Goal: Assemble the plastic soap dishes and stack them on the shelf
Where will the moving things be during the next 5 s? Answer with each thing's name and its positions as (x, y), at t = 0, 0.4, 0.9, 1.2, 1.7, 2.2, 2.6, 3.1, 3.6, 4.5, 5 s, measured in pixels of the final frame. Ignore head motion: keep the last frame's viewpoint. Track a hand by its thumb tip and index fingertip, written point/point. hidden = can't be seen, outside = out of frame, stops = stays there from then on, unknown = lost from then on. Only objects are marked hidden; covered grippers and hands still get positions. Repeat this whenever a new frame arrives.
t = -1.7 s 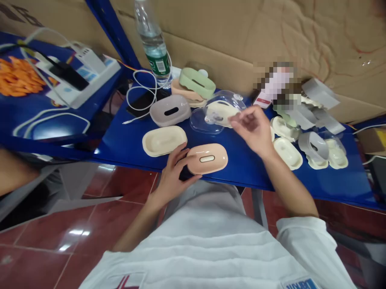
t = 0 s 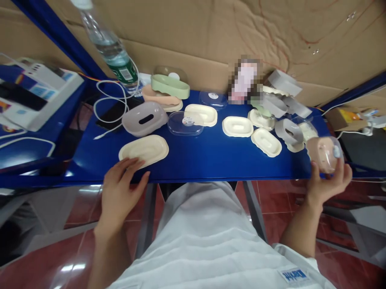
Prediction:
peach soap dish with cream base: (289, 162) (318, 163) stops
clear lid with sticker: (293, 161) (322, 161) stops
cream soap dish base: (144, 151) (177, 160) (199, 163) (192, 159) (191, 159) (192, 166) hidden hidden hidden hidden hidden
grey slotted soap dish insert: (145, 119) (145, 119) (145, 119) (145, 119) (166, 141) (191, 156) (193, 158) (196, 161) (182, 155) (179, 149) (128, 151)
clear lid with sticker: (185, 124) (185, 124) (185, 124) (185, 124) (185, 124) (185, 124) (185, 124) (185, 124) (184, 141) (179, 147) (126, 148)
cream soap dish base: (201, 115) (201, 115) (201, 115) (201, 115) (201, 115) (201, 115) (201, 115) (201, 115) (201, 115) (201, 115) (197, 132)
left hand: (147, 173)/(146, 162) (170, 175)/(173, 171) (188, 178)/(194, 174) (170, 165)/(174, 154) (158, 157)/(164, 149) (182, 173)/(189, 168) (184, 174)/(189, 164) (183, 176)/(185, 163) (175, 169)/(159, 146) (176, 164)/(170, 146) (153, 164)/(130, 143)

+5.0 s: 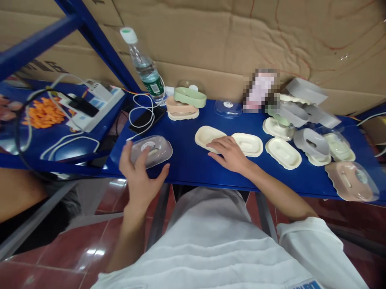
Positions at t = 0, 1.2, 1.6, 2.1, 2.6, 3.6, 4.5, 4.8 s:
cream soap dish base: (210, 138) (199, 161) (199, 164) hidden hidden hidden hidden hidden
green slotted soap dish insert: (190, 97) (200, 146) (198, 152) (199, 153) (200, 154) (202, 156) (202, 153) (198, 144)
clear lid with sticker: (191, 87) (191, 87) (191, 87) (191, 87) (191, 89) (201, 153) (201, 150) (198, 141)
peach slotted soap dish insert: (182, 108) (182, 108) (182, 108) (182, 108) (182, 108) (182, 108) (180, 112) (213, 114)
cream soap dish base: (183, 116) (183, 116) (183, 116) (183, 116) (183, 116) (183, 116) (180, 121) (212, 122)
left hand: (169, 165)/(152, 146) (191, 165)/(187, 148) (192, 166)/(196, 157) (193, 166)/(196, 159) (194, 168)/(196, 161) (196, 169)/(191, 154) (192, 166)/(194, 159) (192, 155)/(193, 147)
right hand: (210, 152)/(207, 145) (213, 162)/(207, 151) (208, 170)/(203, 160) (190, 121)/(183, 107) (194, 93)/(196, 82) (209, 169)/(203, 164) (186, 128)/(180, 116) (211, 121)/(213, 116)

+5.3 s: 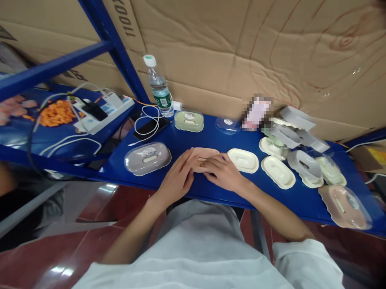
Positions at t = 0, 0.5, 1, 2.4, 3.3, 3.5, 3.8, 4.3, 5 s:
peach slotted soap dish insert: (203, 158) (199, 154) (212, 139) (194, 160) (205, 167) stops
cream soap dish base: (207, 151) (200, 169) (201, 169) hidden hidden hidden hidden hidden hidden
clear lid with sticker: hidden hidden hidden hidden hidden hidden hidden (270, 157) (254, 153)
cream soap dish base: (273, 148) (273, 148) (273, 148) (273, 148) (273, 148) (273, 148) (262, 146) (247, 151) (247, 151)
left hand: (192, 170)/(199, 152) (193, 178)/(190, 159) (191, 179)/(195, 177) (188, 173)/(192, 161) (193, 178)/(196, 172) stops
right hand: (204, 170)/(199, 167) (205, 164)/(201, 160) (217, 154)/(207, 145) (201, 176)/(197, 169) (277, 153)/(280, 150) (275, 153)/(277, 151) (264, 154)/(273, 147) (264, 155)/(265, 149) (252, 160)/(256, 147)

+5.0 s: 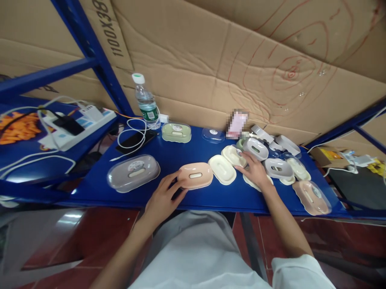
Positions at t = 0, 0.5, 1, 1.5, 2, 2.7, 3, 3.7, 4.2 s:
peach slotted soap dish insert: (195, 175) (192, 174) (190, 176) (172, 155) (164, 147) stops
clear lid with sticker: (239, 159) (195, 168) (191, 173) (172, 153) (163, 144) stops
cream soap dish base: (222, 169) (222, 169) (222, 169) (222, 169) (209, 165) (190, 176) (189, 177) hidden hidden
grey slotted soap dish insert: (256, 149) (256, 149) (256, 149) (256, 149) (256, 149) (255, 146) (231, 156) (188, 172) (190, 175)
left hand: (184, 188)/(187, 181) (179, 188)/(180, 177) (180, 188)/(181, 176) (175, 185)/(175, 175) (181, 189)/(186, 178) (183, 189)/(185, 187) (182, 188)/(183, 177) (180, 188)/(184, 176) (180, 188)/(184, 179)
right hand: (238, 165)/(240, 154) (208, 185)/(203, 169) (199, 188)/(192, 175) (184, 173)/(179, 155) (207, 177)/(203, 170) (254, 156)/(253, 148) (234, 163)/(229, 156) (193, 190)/(182, 183) (205, 149)/(208, 136)

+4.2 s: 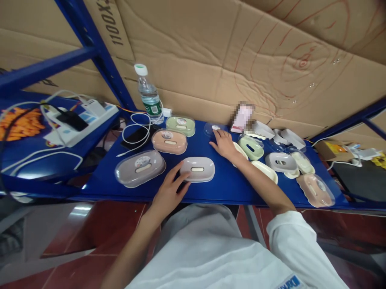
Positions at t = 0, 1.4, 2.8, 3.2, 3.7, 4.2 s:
grey slotted soap dish insert: (197, 169) (206, 151) (214, 128) stops
clear lid with sticker: (215, 130) (206, 148) (214, 125) stops
cream soap dish base: (239, 152) (239, 152) (206, 184) (212, 182) hidden hidden
green slotted soap dish insert: (251, 147) (251, 147) (207, 172) (214, 171) (210, 167) (205, 168)
clear lid with sticker: hidden hidden (235, 145) (235, 145) (235, 145) (216, 163)
left hand: (187, 182)/(191, 174) (185, 180)/(182, 164) (195, 189)/(197, 175) (195, 188)/(198, 172) (202, 183)/(207, 171) (197, 178)/(194, 157)
right hand: (210, 143)/(212, 130) (210, 162)/(207, 146) (218, 185)/(207, 181) (218, 188)/(210, 178) (223, 170)/(219, 163) (223, 174)/(220, 161)

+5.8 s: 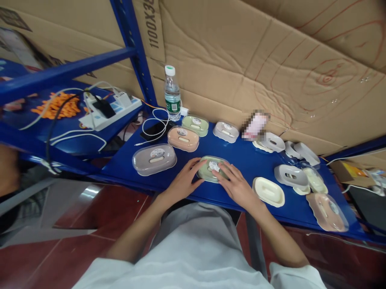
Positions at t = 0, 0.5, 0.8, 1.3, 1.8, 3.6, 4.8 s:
green slotted soap dish insert: (213, 169) (218, 142) stops
clear lid with sticker: (213, 167) (218, 139) stops
cream scalloped soap dish base: (268, 191) (268, 191) (259, 187) (216, 171) (217, 171) (218, 186) (212, 192)
grey slotted soap dish insert: (273, 142) (273, 142) (273, 142) (272, 140) (238, 161) (215, 175) (211, 180)
left hand: (202, 179)/(207, 160) (203, 177)/(206, 162) (206, 183)/(212, 171) (206, 186)/(214, 182) (205, 184)/(211, 167) (209, 187)/(212, 181) (201, 187)/(207, 174)
right hand: (223, 182)/(212, 171) (246, 160)/(248, 148) (259, 190)/(258, 184) (272, 154)/(277, 143) (239, 176)/(236, 164) (288, 160)/(292, 158) (271, 158)/(283, 153)

